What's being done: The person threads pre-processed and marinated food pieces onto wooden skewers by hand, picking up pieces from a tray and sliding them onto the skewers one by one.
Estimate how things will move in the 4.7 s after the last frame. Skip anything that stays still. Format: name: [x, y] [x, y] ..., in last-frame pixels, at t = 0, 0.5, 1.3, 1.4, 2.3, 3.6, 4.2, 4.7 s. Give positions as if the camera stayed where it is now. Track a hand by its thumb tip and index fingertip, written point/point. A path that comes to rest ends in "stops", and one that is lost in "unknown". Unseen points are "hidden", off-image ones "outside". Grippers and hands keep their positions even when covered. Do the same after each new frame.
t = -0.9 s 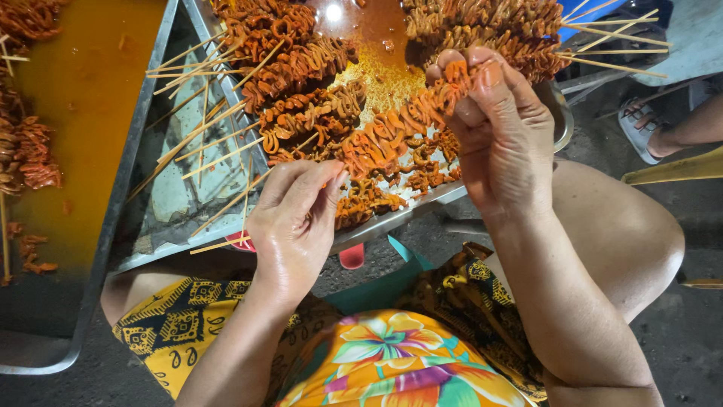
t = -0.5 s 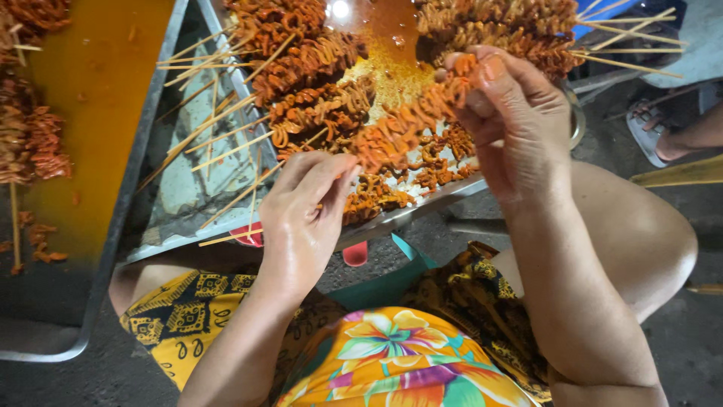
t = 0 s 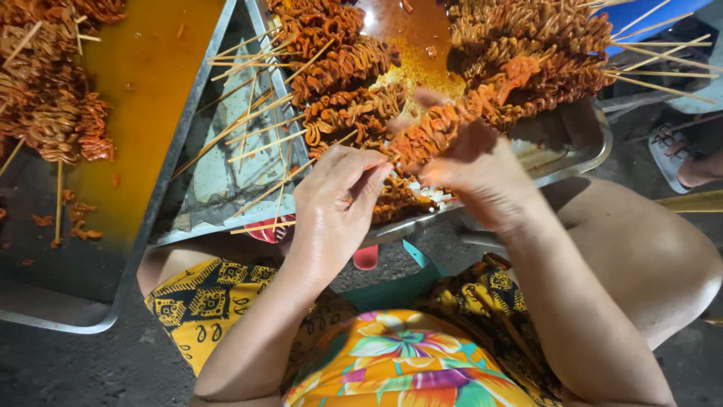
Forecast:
wooden skewer loaded with orange marinated intestines: [454, 115] [459, 111] [465, 118] [468, 117] [443, 123] [391, 93] [401, 100] [399, 98]
left hand: [386, 169]/[382, 159] [387, 168]/[383, 161] [388, 173]/[386, 164] [388, 173]/[386, 165] [365, 176]/[376, 153] [328, 145]/[324, 141] stops
right hand: [427, 169]/[428, 96] [407, 163]/[414, 115] [445, 137]/[442, 113] [446, 138]/[444, 114] [530, 83]/[511, 86] [463, 138]/[459, 131] [399, 165]/[387, 152] [447, 158]/[447, 149]

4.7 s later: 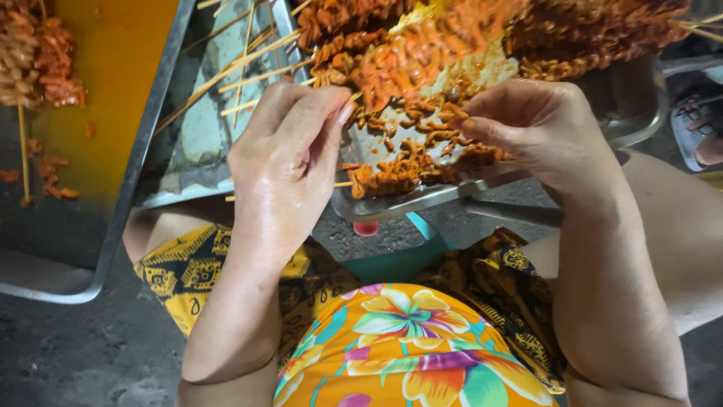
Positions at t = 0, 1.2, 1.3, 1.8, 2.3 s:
wooden skewer loaded with orange marinated intestines: [432, 47] [457, 91] [455, 92] [454, 91] [455, 82]
small orange marinated intestine piece: [458, 114] [546, 64] [548, 61] [560, 54] [554, 42]
left hand: [346, 108]/[343, 102] [366, 137]/[369, 127] [367, 138]/[369, 127] [365, 132]/[367, 119] [363, 130]/[364, 116]
right hand: [471, 126]/[470, 116] [575, 61]/[571, 39] [577, 58]/[573, 35] [584, 57]/[573, 32] [581, 43]/[573, 17]

